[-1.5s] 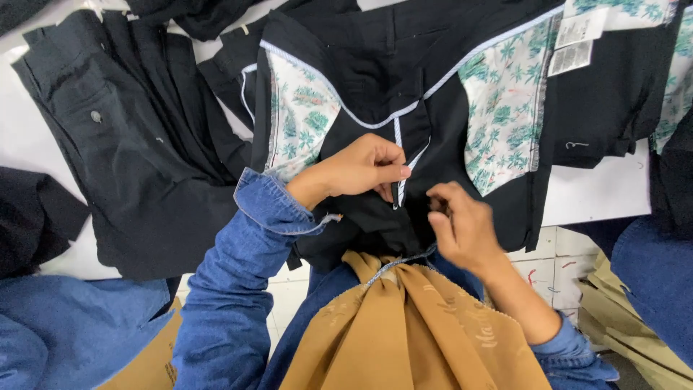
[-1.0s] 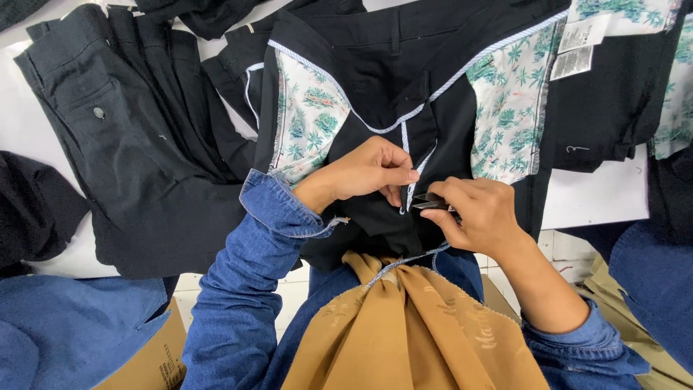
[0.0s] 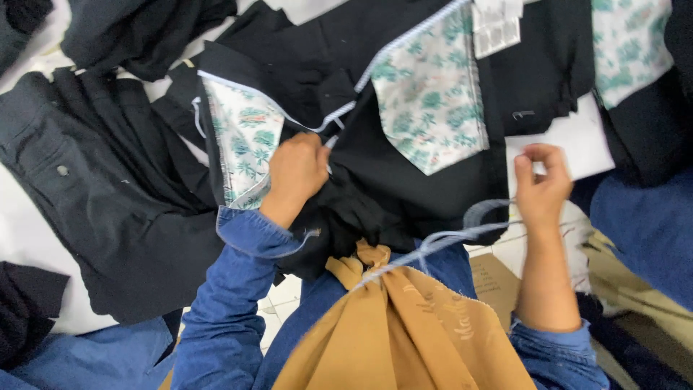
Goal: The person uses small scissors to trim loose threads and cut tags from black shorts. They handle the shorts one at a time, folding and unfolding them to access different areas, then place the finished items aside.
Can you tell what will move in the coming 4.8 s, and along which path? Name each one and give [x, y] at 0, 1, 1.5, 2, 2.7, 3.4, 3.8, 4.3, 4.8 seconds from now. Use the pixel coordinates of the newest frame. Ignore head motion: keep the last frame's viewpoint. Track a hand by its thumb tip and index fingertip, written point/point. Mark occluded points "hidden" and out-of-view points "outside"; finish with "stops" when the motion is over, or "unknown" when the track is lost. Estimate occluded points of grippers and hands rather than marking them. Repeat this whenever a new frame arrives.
inside-out black shorts with tropical-print pockets: [352, 141] [345, 161] [345, 148] [351, 137] [348, 128] [330, 103] [333, 115] [341, 118] [346, 121]
small black thread scissors: [538, 173] [504, 253] [491, 195] [424, 152] [395, 129] [378, 93] [404, 119] [438, 176] [448, 180]
left hand: [326, 150]/[313, 154] [482, 218]/[478, 217] [474, 213]/[470, 212] [340, 103]/[328, 72] [333, 85]/[330, 86] [351, 98]/[336, 72] [372, 143]/[374, 130] [386, 153]/[386, 147] [382, 178]/[387, 172]
right hand: [523, 158]/[528, 151] [479, 254]/[484, 263] [475, 189]/[477, 194] [423, 148]/[410, 129] [385, 120]/[377, 110] [381, 61]/[365, 82] [375, 115]/[377, 129] [391, 140]/[388, 148] [394, 160]/[396, 163]

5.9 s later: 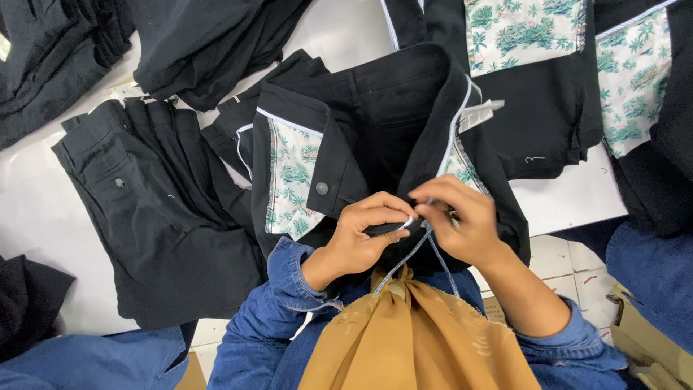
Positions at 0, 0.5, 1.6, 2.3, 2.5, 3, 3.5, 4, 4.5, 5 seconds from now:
small black thread scissors: [452, 217] [422, 259] [445, 254] [516, 261] [499, 274] [418, 225] [411, 226] [414, 226] [472, 243] [434, 178]
left hand: [412, 228]/[414, 222] [411, 220]/[419, 219] [410, 225]/[415, 222] [393, 217]/[400, 207] [405, 210]/[402, 205] [388, 224]/[395, 224] [392, 226]/[398, 224] [397, 226]/[405, 225] [364, 211]/[374, 209] [396, 137]/[395, 104]
right hand: [414, 203]/[410, 195] [420, 216]/[421, 226] [418, 219]/[419, 223] [486, 264]/[488, 274] [461, 287]/[462, 296] [417, 233]/[423, 209] [416, 231]/[421, 215] [421, 226]/[423, 216] [461, 241]/[448, 254] [421, 175]/[427, 165]

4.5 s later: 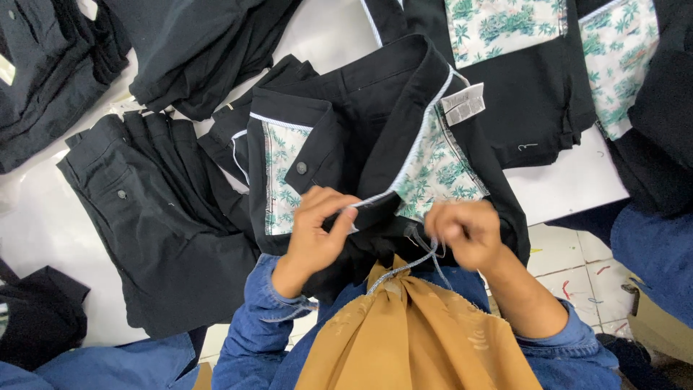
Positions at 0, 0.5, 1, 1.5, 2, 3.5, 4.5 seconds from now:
inside-out black shorts with tropical-print pockets: [381, 173] [388, 170] [383, 173] [363, 194] [364, 197] [373, 105] [361, 142]
small black thread scissors: [460, 231] [426, 173] [452, 148] [434, 194] [413, 215] hidden [354, 299]
left hand: [353, 206]/[363, 203] [385, 134]/[380, 101] [388, 144]/[392, 136] [366, 198]/[381, 196] [346, 188]/[344, 168] [139, 243]/[167, 245] [362, 264]/[361, 253]
right hand: [447, 228]/[439, 244] [414, 171]/[419, 160] [429, 145]/[434, 148] [400, 198]/[409, 167] [392, 202]/[389, 196] [647, 206]/[646, 206] [347, 288]/[349, 290]

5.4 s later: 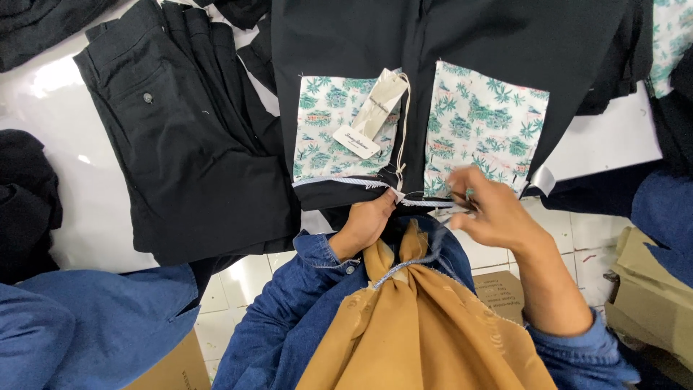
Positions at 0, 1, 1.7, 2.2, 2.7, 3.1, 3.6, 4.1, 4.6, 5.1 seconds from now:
small black thread scissors: [455, 209] [420, 204] [482, 209] [485, 233] [443, 206] [442, 202] [477, 224] [437, 207] [454, 218] [436, 217]
left hand: [394, 188]/[400, 181] [391, 197]/[394, 188] [391, 196]/[396, 190] [399, 220]/[398, 205] [402, 209]/[403, 190] [403, 213]/[405, 197] [402, 207]/[405, 195] [406, 206]/[408, 195] [411, 211]/[411, 194] [372, 195]/[385, 179]
right hand: [454, 216]/[450, 206] [421, 202]/[427, 194] [463, 213]/[457, 222] [447, 243]/[456, 253] [439, 213]/[441, 194] [444, 205]/[444, 197] [470, 235]/[458, 226] [439, 210]/[444, 201] [427, 210]/[426, 211] [407, 214]/[413, 212]

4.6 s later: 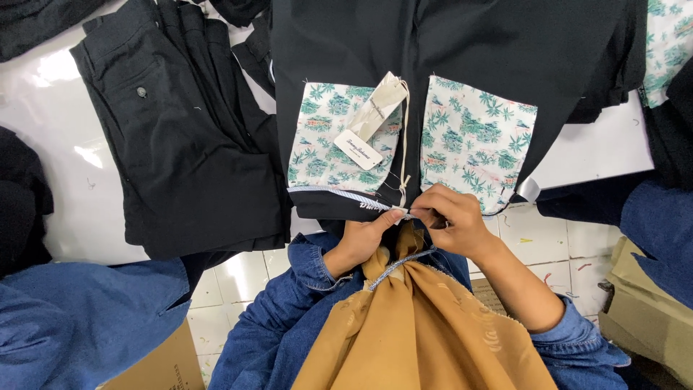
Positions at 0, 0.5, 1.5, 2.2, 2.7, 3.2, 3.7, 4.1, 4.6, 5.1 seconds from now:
inside-out black shorts with tropical-print pockets: [422, 85] [419, 80] [404, 85] [420, 84] [418, 83] [416, 81] [405, 87] [412, 101] [411, 107] [392, 118]
small black thread scissors: [439, 221] [421, 219] [383, 235] [370, 207] [376, 206] [399, 231] [379, 213] [422, 218] [306, 211] [300, 217]
left hand: [399, 212]/[400, 194] [360, 194]/[374, 179] [350, 199]/[353, 198] [360, 204]/[363, 186] [363, 206]/[365, 187] [359, 207]/[361, 194] [347, 203]/[354, 187] [347, 204]/[346, 194] [285, 201]/[283, 199] [300, 202]/[299, 184]
right hand: [412, 212]/[411, 213] [392, 215]/[399, 213] [359, 228]/[360, 236] [371, 210]/[376, 202] [371, 214]/[378, 201] [375, 248]/[380, 242] [387, 212]/[375, 186] [406, 214]/[399, 195] [305, 204]/[296, 188] [294, 207]/[282, 189]

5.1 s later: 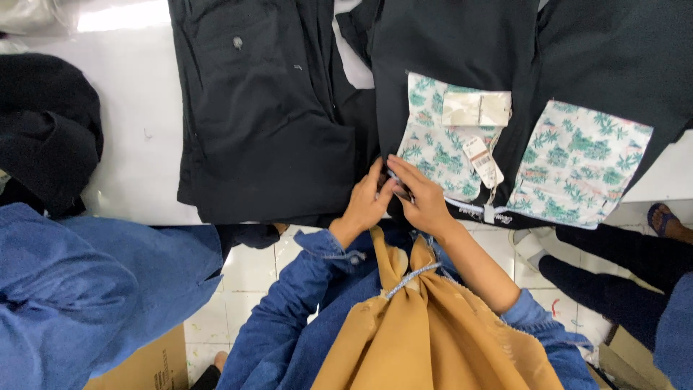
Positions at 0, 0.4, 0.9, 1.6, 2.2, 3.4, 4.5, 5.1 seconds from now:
inside-out black shorts with tropical-print pockets: [531, 97] [532, 91] [553, 75] [538, 72] [561, 49] [529, 82] [554, 84] [581, 77]
small black thread scissors: [403, 191] [447, 195] [478, 223] [466, 186] [510, 127] [580, 161] [609, 126] [607, 144]
left hand: [395, 177]/[389, 161] [416, 190]/[412, 180] [439, 174]/[435, 181] [421, 107]/[400, 100] [482, 114]/[480, 125] [548, 115]/[529, 101] [583, 131]/[588, 122] [609, 127]/[620, 124]
right hand: [396, 180]/[390, 159] [423, 199]/[428, 180] [476, 196]/[465, 190] [450, 184]/[448, 169] [508, 127]/[504, 112] [587, 152]/[572, 149] [610, 131]/[618, 124] [605, 147]/[604, 145]

